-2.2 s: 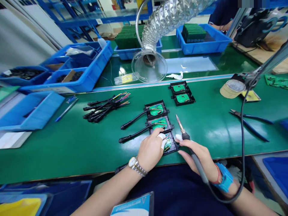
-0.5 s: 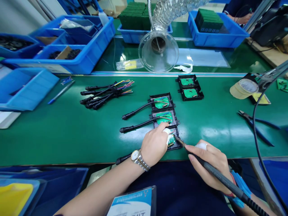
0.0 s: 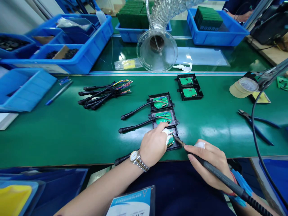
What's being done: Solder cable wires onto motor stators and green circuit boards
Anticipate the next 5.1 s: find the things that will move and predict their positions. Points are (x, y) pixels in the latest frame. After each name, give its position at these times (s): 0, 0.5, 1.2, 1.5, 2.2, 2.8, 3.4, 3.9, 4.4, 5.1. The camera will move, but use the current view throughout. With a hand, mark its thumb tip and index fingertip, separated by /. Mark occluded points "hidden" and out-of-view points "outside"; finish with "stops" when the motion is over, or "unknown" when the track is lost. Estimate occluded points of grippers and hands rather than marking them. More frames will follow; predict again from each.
soldering iron: (210, 167) (209, 167) (196, 149) (195, 149) (194, 148) (203, 157) (208, 173) (210, 170) (209, 176) (209, 176)
black cable with colored wires: (126, 158) (126, 158) (126, 158) (125, 157) (132, 144) stops
left hand: (165, 136)/(166, 135) (166, 136)/(166, 135) (166, 136)/(166, 134) (166, 136)/(167, 135) (167, 139)/(166, 141) (169, 139)/(167, 139) (166, 138)/(165, 140) stops
right hand: (192, 155)/(184, 148) (193, 156)/(185, 148) (183, 151)/(184, 138) (183, 150)/(182, 138) (183, 149)/(181, 138) (191, 153)/(188, 143) (195, 162)/(186, 153) (195, 160)/(187, 152) (193, 163)/(186, 155) (194, 164)/(187, 156)

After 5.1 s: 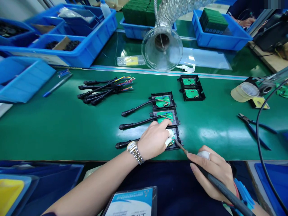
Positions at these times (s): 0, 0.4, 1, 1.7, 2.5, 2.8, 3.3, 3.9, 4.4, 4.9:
soldering iron: (211, 178) (217, 178) (229, 171) (257, 114) (202, 88) (208, 94) (231, 125) (193, 140) (191, 139) (193, 141)
black housing with green circuit board: (171, 138) (171, 138) (171, 138) (171, 138) (171, 138) (171, 139) (172, 106) (171, 102) stops
black housing with circuit board and cable: (165, 117) (165, 117) (165, 117) (165, 117) (165, 117) (165, 117) (169, 91) stops
black housing with circuit board and cable: (162, 101) (162, 101) (162, 101) (162, 101) (162, 101) (162, 101) (165, 78) (164, 76) stops
black housing with green circuit board: (189, 82) (189, 82) (189, 82) (189, 82) (191, 83) (196, 88) (208, 109) (175, 125) (174, 127) (174, 128)
black housing with green circuit board: (193, 94) (193, 94) (193, 94) (193, 94) (193, 96) (197, 101) (210, 131) (178, 147) (176, 150) (176, 151)
black cable with colored wires: (133, 142) (133, 141) (132, 142) (133, 143) (135, 141) (135, 141) (142, 103) (147, 100) stops
left hand: (168, 138)/(165, 140) (167, 138)/(166, 140) (168, 138)/(166, 140) (170, 138)/(169, 141) (172, 140)/(170, 140) (168, 152)/(172, 137) (169, 116)/(173, 105) (115, 92)/(117, 87) (108, 80)/(112, 76) (101, 74)/(99, 67)
right hand: (195, 165)/(189, 157) (201, 165)/(194, 157) (215, 160)/(210, 151) (250, 103)/(253, 97) (200, 89)/(197, 82) (204, 94)/(202, 88) (219, 122)/(220, 114) (185, 136)/(181, 131) (185, 140)/(183, 133) (185, 140)/(183, 134)

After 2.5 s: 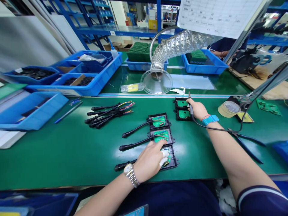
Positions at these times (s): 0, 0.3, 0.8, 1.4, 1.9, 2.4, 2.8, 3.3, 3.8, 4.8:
soldering iron: (191, 108) (197, 112) (217, 141) (186, 157) (184, 157) (186, 159) (190, 156) (190, 150) (200, 151) (193, 171)
black housing with green circuit board: (167, 158) (167, 158) (166, 125) (165, 122) stops
black housing with circuit board and cable: (161, 137) (161, 137) (163, 112) stops
black housing with circuit board and cable: (158, 121) (158, 121) (160, 102) stops
black housing with green circuit board: (182, 104) (186, 107) (197, 127) (170, 143) (169, 145) (169, 146) (168, 146) (169, 144) (170, 146) (170, 146)
black housing with green circuit board: (184, 115) (188, 119) (200, 147) (173, 166) (172, 169) stops
black cable with colored wires: (133, 162) (133, 162) (140, 125) (144, 122) stops
black cable with colored wires: hidden hidden hidden hidden hidden (102, 102) (141, 140) (148, 152) (142, 147) (141, 147)
left hand: (167, 159)/(165, 158) (163, 172)/(167, 156) (164, 134)/(167, 125) (117, 117)/(119, 112) (112, 107)/(115, 103) (106, 103)/(106, 97) (150, 139)/(154, 130) (168, 152)/(171, 147) (168, 139)/(169, 140) (168, 139)/(169, 139)
right hand: (190, 108)/(187, 103) (194, 113)/(191, 107) (207, 138)/(207, 131) (179, 154)/(175, 149) (179, 158)/(176, 151) (179, 158)/(177, 152) (179, 155)/(179, 148) (177, 147)/(180, 137) (188, 148)/(189, 140) (184, 161)/(179, 151)

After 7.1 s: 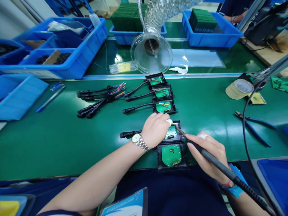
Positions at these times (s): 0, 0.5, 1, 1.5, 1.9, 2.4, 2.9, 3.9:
soldering iron: (206, 154) (206, 145) (197, 143) (197, 143) (197, 141) (197, 142) (197, 142) (215, 166)
black cable with colored wires: (138, 133) (139, 132) (139, 133) (139, 133) (140, 133) (140, 133) (140, 134) (133, 148)
left hand: (170, 125)/(168, 126) (170, 125)/(168, 127) (170, 124)/(169, 126) (170, 124)/(169, 126) (170, 125)/(175, 122) (169, 129)/(172, 129) stops
right hand: (192, 146)/(187, 137) (194, 142)/(194, 131) (186, 142)/(187, 130) (186, 142)/(187, 131) (186, 142)/(187, 131) (186, 142)/(186, 130) (185, 142)/(186, 131) (199, 155)/(198, 144)

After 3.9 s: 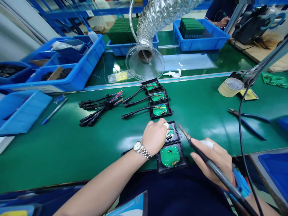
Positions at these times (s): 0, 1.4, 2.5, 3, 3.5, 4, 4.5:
soldering iron: (207, 160) (201, 159) (202, 156) (200, 158) (202, 149) (192, 142) (192, 142)
right hand: (193, 152)/(190, 141) (186, 150)/(180, 141) (187, 147)/(181, 139) (187, 149)/(180, 142) (189, 144)/(187, 133) (182, 142)/(181, 131) (182, 141)/(181, 131)

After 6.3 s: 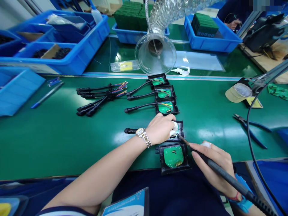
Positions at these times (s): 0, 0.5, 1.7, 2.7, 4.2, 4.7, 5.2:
soldering iron: (212, 164) (209, 166) (210, 168) (254, 134) (218, 127) (217, 128) (214, 128)
black housing with green circuit board: (174, 131) (174, 131) (174, 131) (174, 131) (174, 127) (171, 126) (171, 126)
black cable with colored wires: (136, 131) (136, 131) (136, 131) (139, 131) (141, 127) (140, 125) (146, 125)
left hand: (174, 131)/(173, 132) (174, 131)/(173, 132) (174, 132)/(173, 132) (174, 131)/(172, 133) (178, 138)/(177, 135) (162, 125)/(160, 121) (112, 84)/(110, 81)
right hand: (195, 153)/(190, 145) (195, 155)/(189, 147) (194, 156)/(188, 147) (234, 123)/(235, 114) (211, 123)/(209, 118) (209, 124)/(208, 118) (205, 124)/(205, 116)

